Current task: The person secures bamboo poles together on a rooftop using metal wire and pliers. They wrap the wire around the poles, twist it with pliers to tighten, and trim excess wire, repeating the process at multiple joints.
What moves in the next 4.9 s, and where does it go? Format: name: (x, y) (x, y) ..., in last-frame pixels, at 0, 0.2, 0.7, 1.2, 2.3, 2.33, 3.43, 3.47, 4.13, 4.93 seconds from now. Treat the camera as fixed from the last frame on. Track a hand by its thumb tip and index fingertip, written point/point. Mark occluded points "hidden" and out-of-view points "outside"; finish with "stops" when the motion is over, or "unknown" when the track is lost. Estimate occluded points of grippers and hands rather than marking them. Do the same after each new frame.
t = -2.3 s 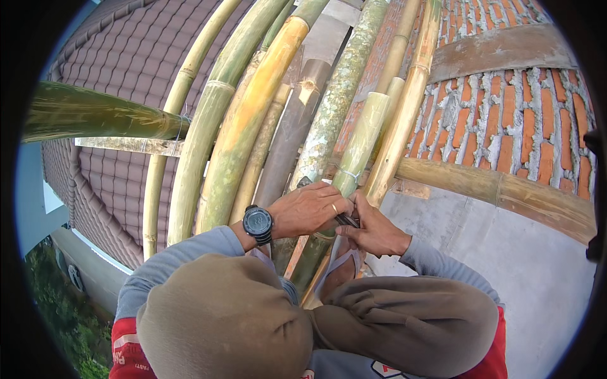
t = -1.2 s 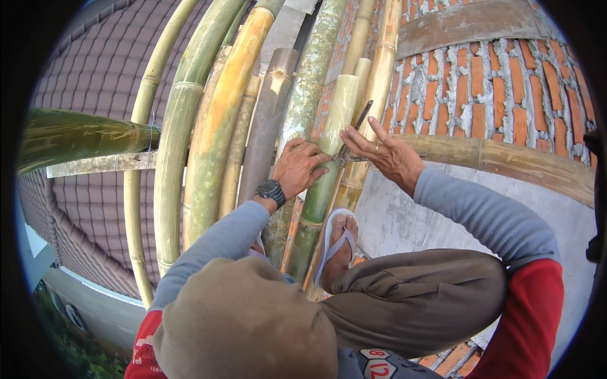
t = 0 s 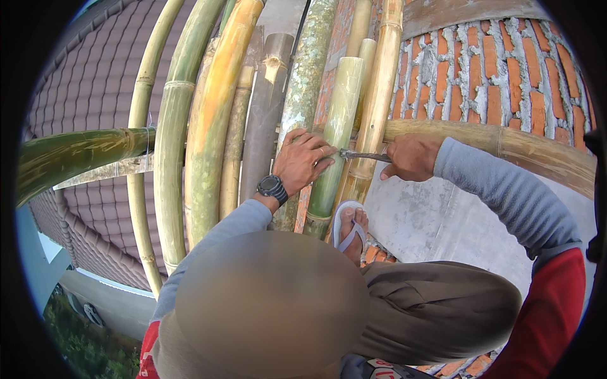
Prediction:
metal pincer pliers: (376, 156) (374, 184) (383, 159) (377, 183) (377, 177) (377, 178) (355, 163) (353, 161) (274, 76) (205, 39)
left hand: (331, 162)/(334, 151) (331, 161)/(334, 151) (330, 162)/(334, 153) (332, 163)/(336, 154) (332, 163)/(337, 153) (332, 163)/(336, 153) (230, 198)/(196, 170) (229, 198)/(195, 170) (194, 212)/(165, 210) (230, 297)/(217, 300)
right hand: (386, 179)/(401, 170) (372, 188)/(375, 206) (402, 165)/(411, 151) (387, 199)/(391, 209) (396, 216)/(397, 208) (394, 213)/(395, 210) (371, 181)/(364, 157) (368, 181)/(362, 156) (288, 93)/(292, 80) (229, 37)/(234, 26)

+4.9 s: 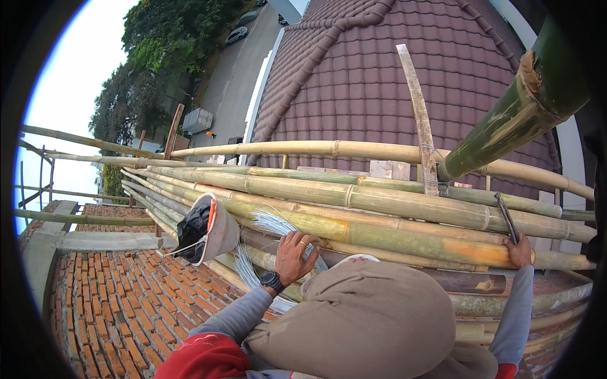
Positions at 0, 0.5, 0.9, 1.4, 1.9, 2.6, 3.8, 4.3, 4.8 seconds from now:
metal pincer pliers: (508, 220) (505, 210) (515, 209) (498, 254) (547, 236) (533, 252) (505, 243) (465, 314) (486, 289)
left hand: (319, 246)/(317, 234) (401, 257)/(409, 226) (407, 260)/(414, 230) (412, 231)/(413, 209) (427, 242)/(438, 217) (418, 259)/(436, 234) (378, 227)/(375, 220) (446, 222)/(456, 212) (410, 221)/(419, 193)
right hand: (507, 241)/(514, 242) (499, 240)/(510, 236) (503, 231)/(507, 235) (498, 239)/(494, 243) (558, 218)/(552, 224) (545, 240)/(537, 252) (504, 230)/(497, 245) (468, 294)/(471, 292) (477, 300)/(483, 298)

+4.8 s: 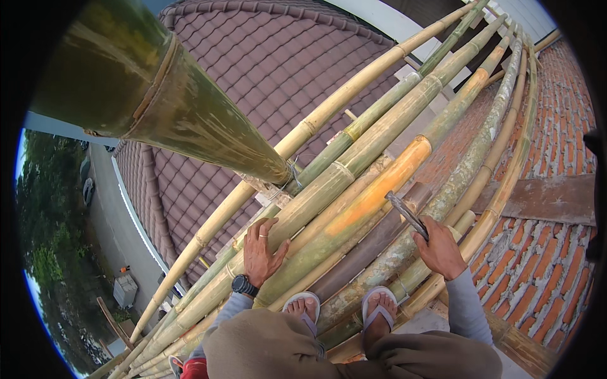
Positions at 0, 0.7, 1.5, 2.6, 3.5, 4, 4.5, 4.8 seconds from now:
metal pincer pliers: (410, 216) (355, 204) (370, 152) (402, 132) (373, 139) (381, 123) (379, 137) (401, 175)
thick pale green bamboo pole: (318, 194) (318, 194) (318, 194) (305, 191) (311, 195) stops
left hand: (290, 242)/(273, 217) (264, 264)/(243, 243) (286, 262)/(287, 254) (279, 216)/(265, 225) (303, 278)/(287, 262) (321, 269)/(303, 243) (325, 263)/(308, 239) (325, 265)/(307, 241)
right hand: (412, 233)/(417, 223) (366, 218)/(360, 197) (374, 162)/(388, 161) (402, 114)/(397, 115) (373, 155)/(382, 156) (378, 137)/(383, 142) (385, 150)/(393, 145) (403, 186)/(415, 185)

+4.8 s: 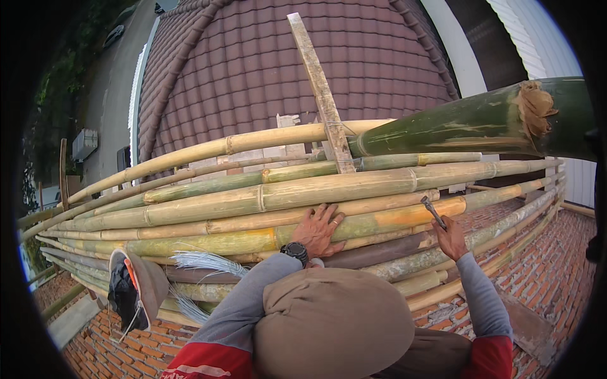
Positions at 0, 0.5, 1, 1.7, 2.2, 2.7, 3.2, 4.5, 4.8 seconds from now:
metal pincer pliers: (436, 215) (420, 215) (417, 218) (427, 216) (462, 199) (404, 226) (395, 239) (286, 210) (256, 209)
left hand: (344, 243)/(341, 214) (338, 239)/(336, 210) (336, 239)/(334, 210) (336, 238)/(335, 209) (335, 241)/(334, 212) (335, 240)/(335, 213) (333, 225)/(332, 214) (303, 181)/(297, 190) (272, 179)/(265, 187)
right hand: (434, 223)/(440, 228) (412, 222)/(413, 226) (407, 226)/(412, 232) (423, 225)/(427, 231) (456, 203)/(452, 212) (398, 238)/(401, 244) (393, 242)/(395, 248) (417, 228)/(421, 228) (416, 226)/(418, 229)

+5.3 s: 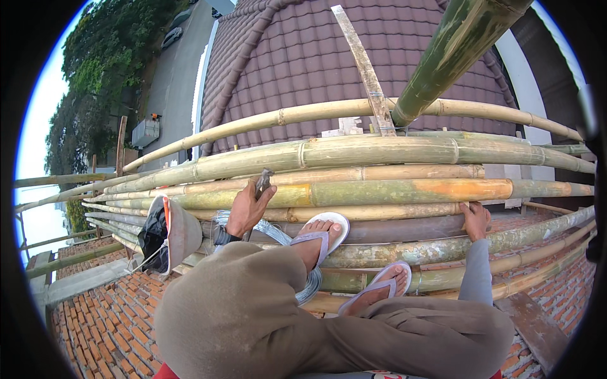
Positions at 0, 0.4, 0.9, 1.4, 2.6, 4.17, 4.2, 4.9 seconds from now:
metal pincer pliers: (262, 186) (262, 207) (519, 133) hidden hidden (498, 255) (502, 252) (464, 217)
left hand: (277, 189)/(264, 183) (301, 198)/(289, 188) (485, 120)/(470, 123) unknown
right hand: (461, 204)/(469, 204) (467, 201)/(473, 204) (411, 188)/(406, 160) (537, 245)/(529, 247) (498, 354)/(484, 364) (424, 272)/(419, 281) (426, 271)/(421, 279) (397, 222)/(394, 232)

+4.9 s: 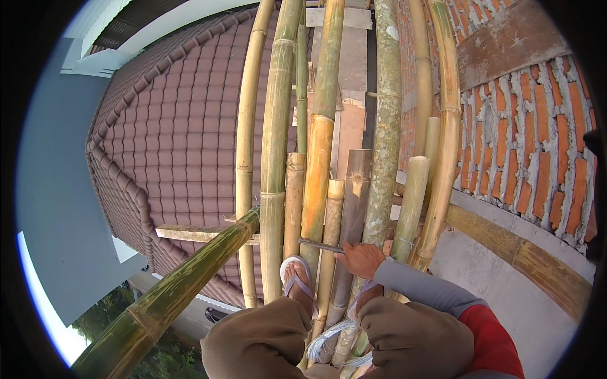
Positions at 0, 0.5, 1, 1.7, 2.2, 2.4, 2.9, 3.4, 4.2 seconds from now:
metal pincer pliers: (327, 247) (330, 249) (350, 254) (312, 266) hidden hidden hidden (321, 276) (321, 276)
strand of metal wire: hidden hidden hidden hidden hidden (387, 335) (383, 318) (477, 308) (576, 238)
left hand: (219, 315)/(222, 305) (328, 239)/(331, 234) (349, 235)/(359, 228) (295, 222)/(290, 210) (328, 242)/(341, 232) (335, 251)/(343, 245) (374, 234)/(378, 228) (423, 227)/(421, 210) (442, 213)/(441, 195)
right hand: (338, 258)/(350, 252) (332, 261)/(338, 245) (330, 255)/(343, 221) (325, 272)/(322, 259) (418, 303)/(420, 299) (385, 331)/(387, 327) (387, 315)/(388, 313) (479, 311)/(483, 313) unknown

